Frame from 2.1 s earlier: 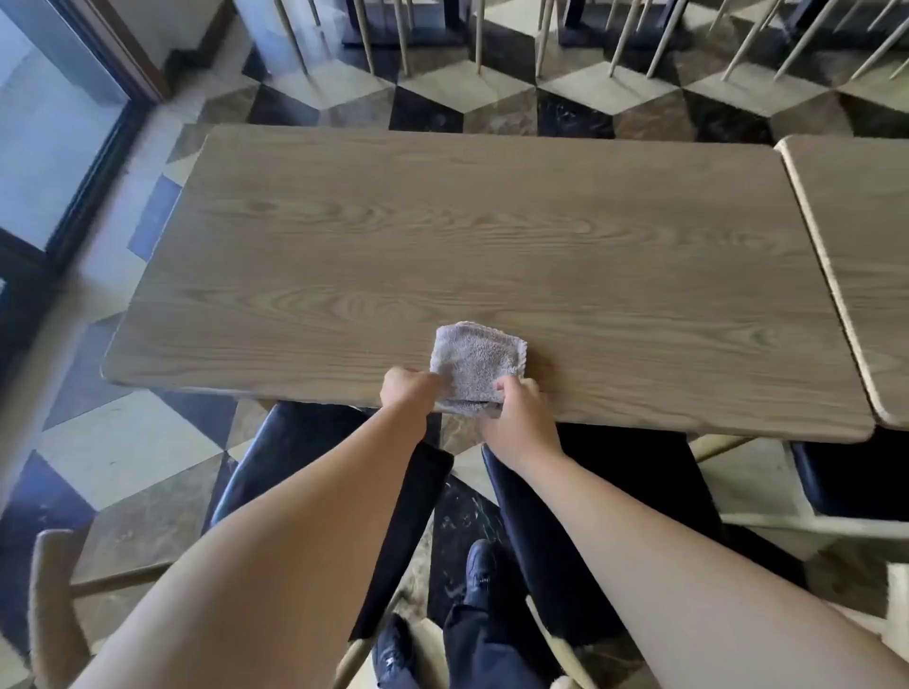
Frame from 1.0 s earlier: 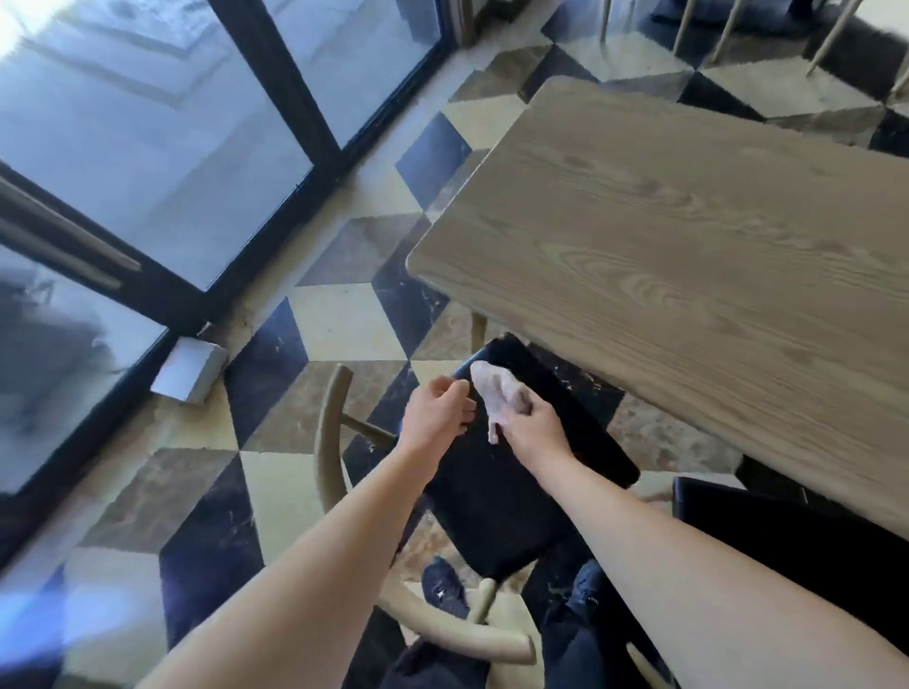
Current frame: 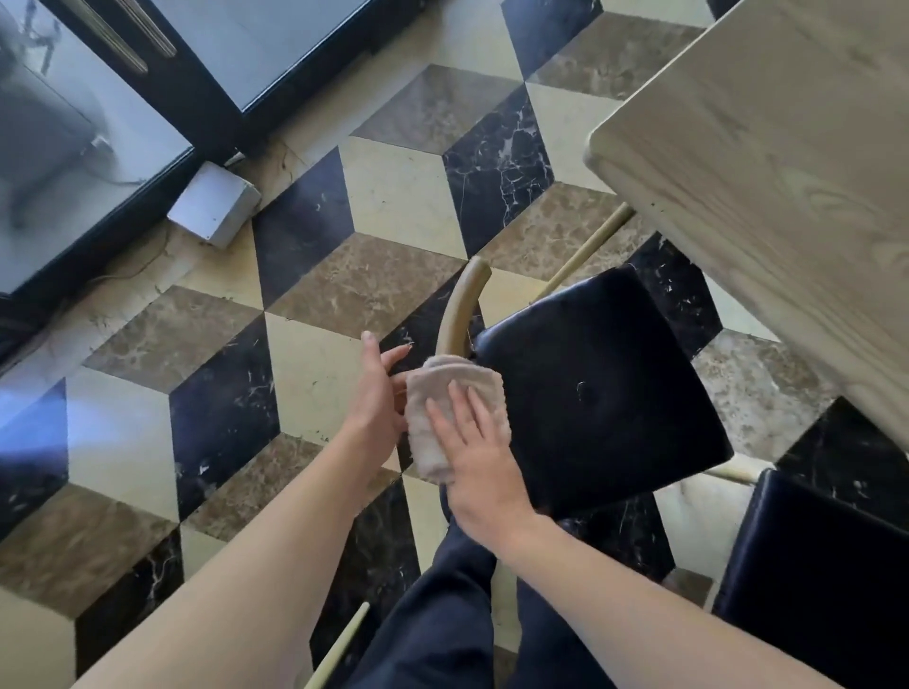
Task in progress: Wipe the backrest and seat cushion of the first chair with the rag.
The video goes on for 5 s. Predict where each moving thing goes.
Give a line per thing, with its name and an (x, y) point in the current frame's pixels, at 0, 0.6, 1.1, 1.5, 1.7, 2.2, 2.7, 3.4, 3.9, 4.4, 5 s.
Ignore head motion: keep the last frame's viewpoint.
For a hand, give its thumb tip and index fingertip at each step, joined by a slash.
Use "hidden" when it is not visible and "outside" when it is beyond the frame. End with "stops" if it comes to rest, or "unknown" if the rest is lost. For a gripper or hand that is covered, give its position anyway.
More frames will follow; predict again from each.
small pale grey rag: (454, 409) (446, 361) (503, 514) (678, 631) (626, 588) (449, 368) (473, 260) (518, 567) (443, 455) (587, 608) (571, 428)
left hand: (368, 336)/(412, 350) (381, 324)/(427, 351) (466, 424)/(435, 395) (472, 449)/(447, 421) (428, 443)/(445, 419) (375, 413)/(436, 430) (348, 392)/(396, 396) (359, 343)/(416, 344) (408, 342)/(444, 351) (465, 365)/(454, 346) (486, 285)/(477, 267)
right hand: (447, 460)/(434, 396) (444, 403)/(439, 351) (517, 556)/(493, 496) (711, 654)/(686, 659) (625, 629)/(596, 571) (420, 398)/(437, 348) (456, 307)/(451, 299) (583, 632)/(557, 627) (458, 519)/(448, 505) (654, 680)/(615, 679) (566, 418)/(558, 397)

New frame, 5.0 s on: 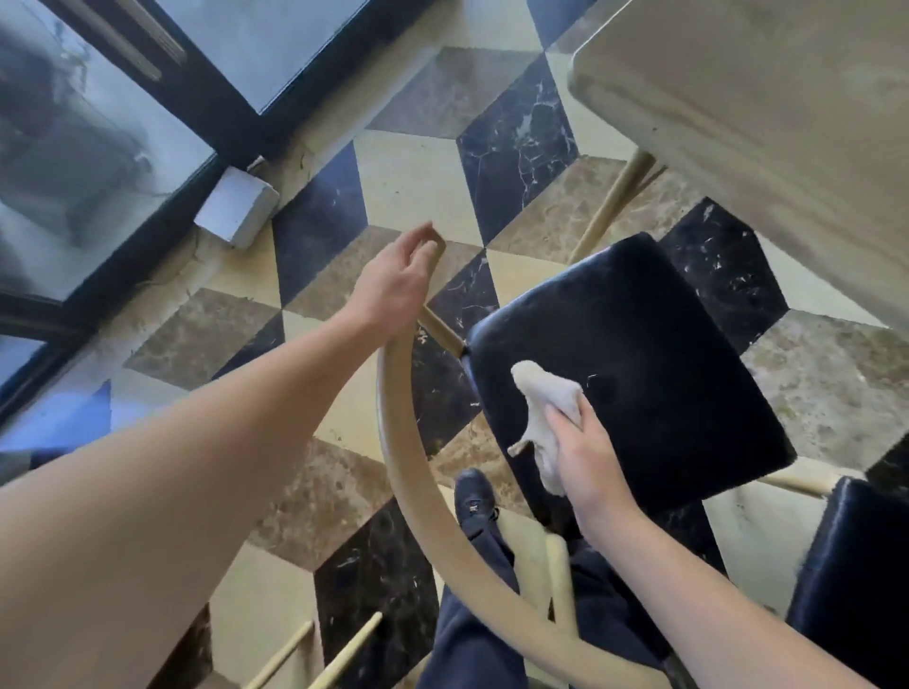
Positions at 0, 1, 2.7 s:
small pale grey rag: (545, 415) (429, 316) (457, 324)
left hand: (435, 239)/(432, 223) (419, 228)/(432, 223) (452, 292)/(471, 250)
right hand: (541, 402)/(528, 376) (404, 344)/(418, 285) (433, 325)/(434, 327)

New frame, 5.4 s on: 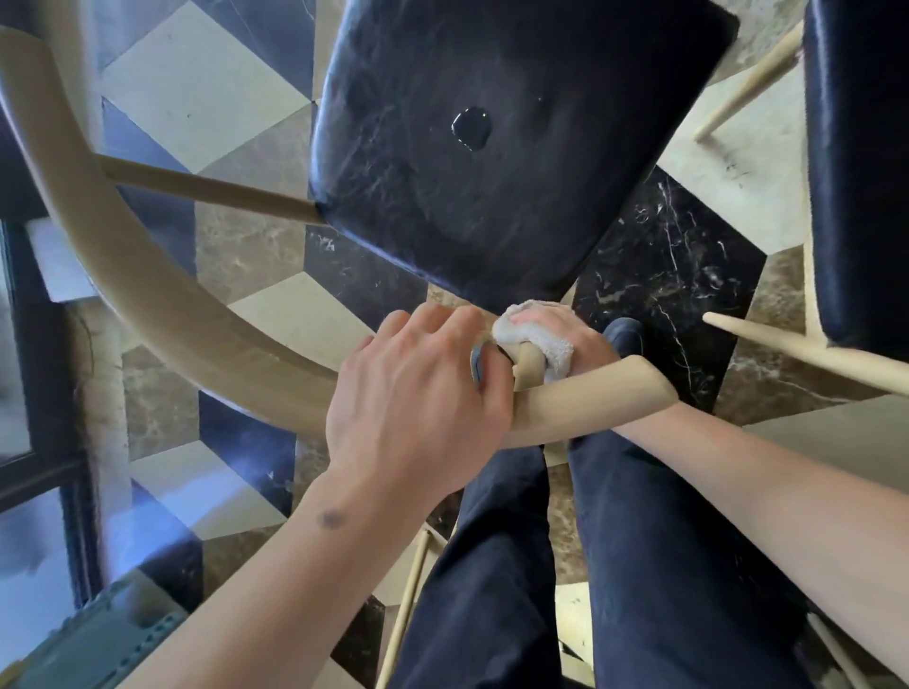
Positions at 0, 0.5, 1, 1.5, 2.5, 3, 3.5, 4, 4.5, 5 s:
small pale grey rag: hidden hidden (543, 335) (626, 89) outside outside outside (652, 11) (390, 22) (362, 267)
left hand: (486, 339)/(477, 349) (477, 362)/(468, 371) (489, 354)/(479, 367) (422, 179)/(431, 131) (416, 166)/(415, 59) (418, 161)/(406, 56) (417, 164)/(408, 51) (414, 170)/(414, 65) (286, 79)/(294, 49) (345, 62)/(405, 9)

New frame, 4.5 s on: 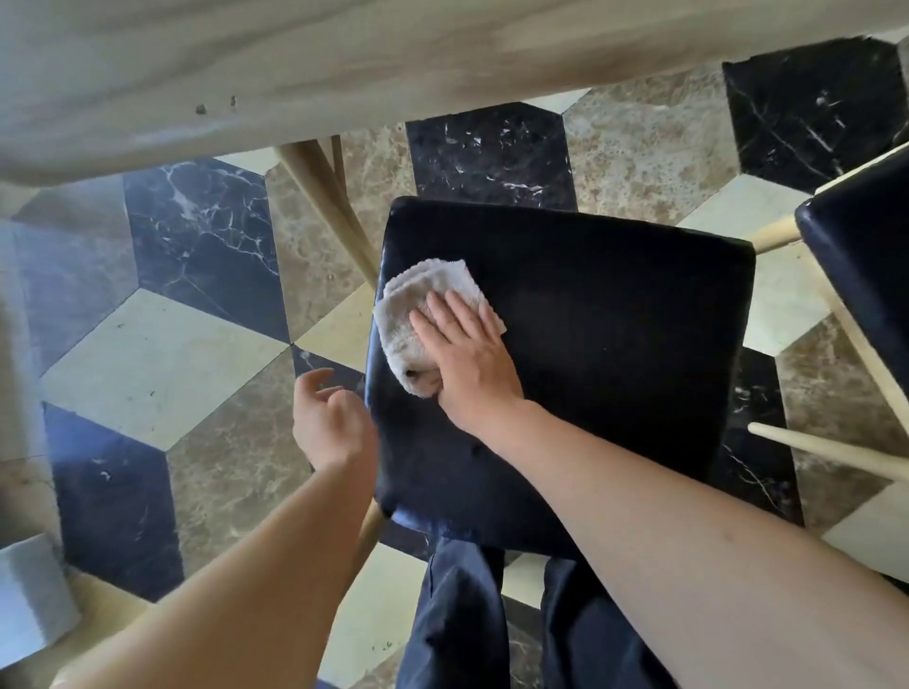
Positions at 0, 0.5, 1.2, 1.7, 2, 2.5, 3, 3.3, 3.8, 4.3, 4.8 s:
small pale grey rag: (430, 321) (461, 566) (557, 237) (575, 235) (610, 269) (705, 408) (550, 248) (624, 350) (561, 551) (518, 482) (614, 275)
left hand: (337, 409)/(335, 373) (391, 366)/(439, 303) (410, 338)/(431, 290) (476, 327)/(457, 274) (475, 327)/(456, 274) (472, 326)/(454, 271) (470, 326)/(456, 271) (463, 323)/(455, 270) stops
right hand: (443, 369)/(417, 306) (488, 581)/(460, 565) (589, 282)/(557, 229) (598, 282)/(575, 211) (660, 309)/(604, 263) (772, 421)/(692, 385) (574, 290)/(544, 228) (661, 384)/(616, 339) (584, 551)/(549, 548) (541, 483)/(510, 484) (631, 327)/(612, 267)

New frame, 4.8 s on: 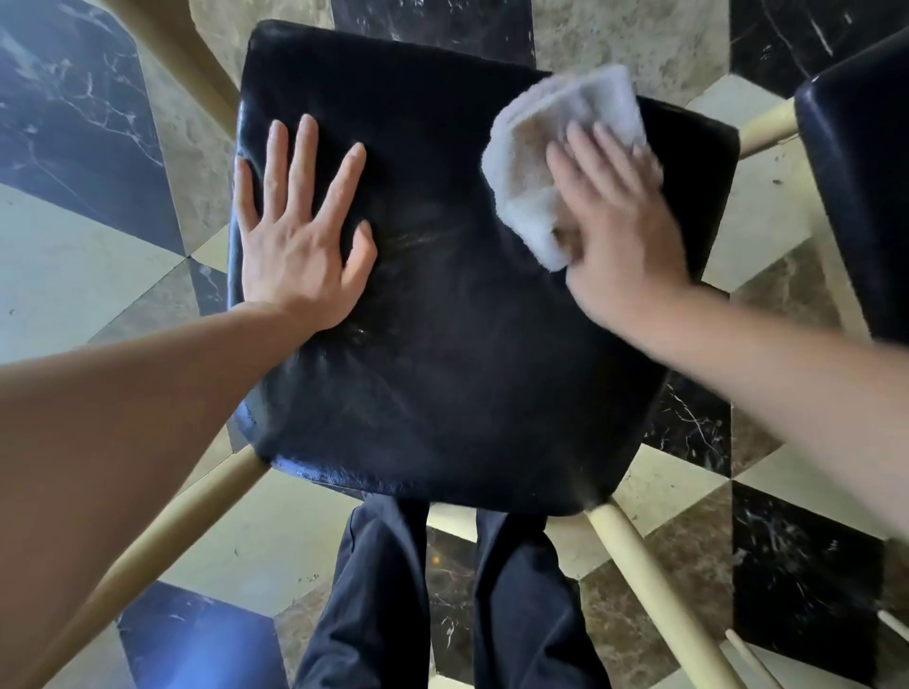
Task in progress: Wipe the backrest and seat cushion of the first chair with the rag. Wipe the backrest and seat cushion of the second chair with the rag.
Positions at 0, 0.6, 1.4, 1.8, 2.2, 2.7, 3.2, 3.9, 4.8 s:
small pale grey rag: (560, 159) (587, 328) (540, 146) (573, 432) (593, 469) (597, 160) (428, 199) (588, 440) hidden
left hand: (357, 221)/(346, 141) (356, 224)/(344, 143) (354, 221)/(345, 142) (354, 224)/(348, 141) (352, 225)/(345, 143) (356, 227)/(347, 145) (360, 224)/(348, 147) (469, 415)/(466, 352) unknown
right hand: (576, 235)/(558, 148) (613, 339)/(569, 305) (572, 212)/(540, 136) (599, 455)/(554, 430) (629, 466)/(593, 480) (610, 213)/(591, 151) (428, 259)/(411, 176) (631, 509)/(588, 452) unknown

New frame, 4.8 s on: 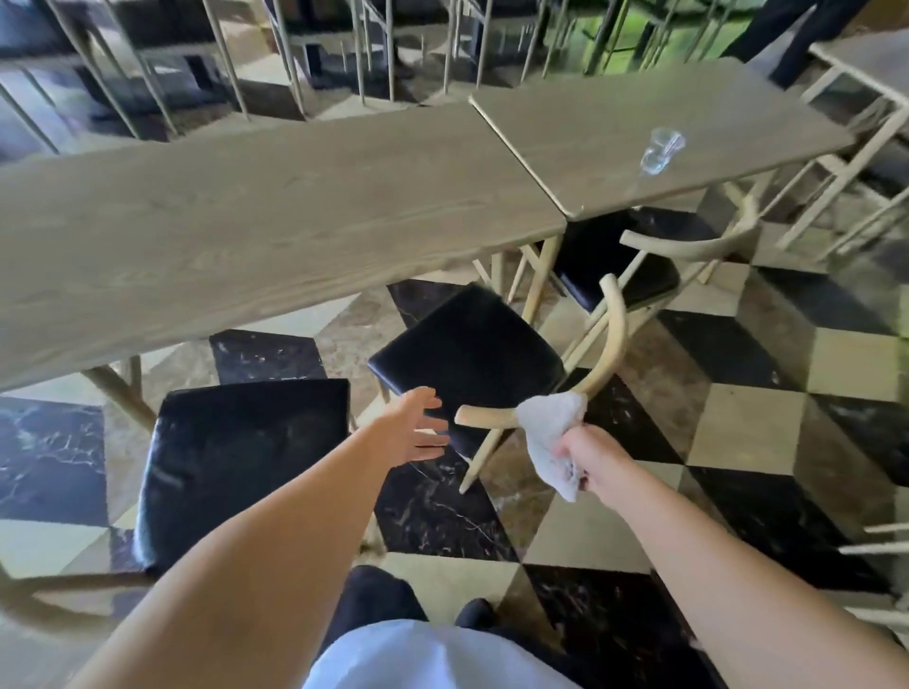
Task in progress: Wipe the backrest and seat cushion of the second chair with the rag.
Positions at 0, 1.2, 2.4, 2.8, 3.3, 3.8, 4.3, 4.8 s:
small pale grey rag: (551, 438) (476, 405) (604, 354) (505, 418) (483, 432) (563, 403) (608, 308) (612, 328)
left hand: (436, 396)/(443, 409) (425, 375)/(454, 383) (460, 361)/(451, 392) (444, 361)/(442, 387) (464, 363)/(465, 401) (484, 413)/(454, 411) (487, 401)/(453, 405) (434, 378)/(446, 402)
right hand: (551, 450)/(558, 449) (490, 418)/(464, 393) (624, 358)/(585, 356) (522, 430)/(491, 397) (491, 432)/(471, 400) (583, 415)/(543, 388) (617, 315)/(597, 319) (632, 333)/(603, 336)

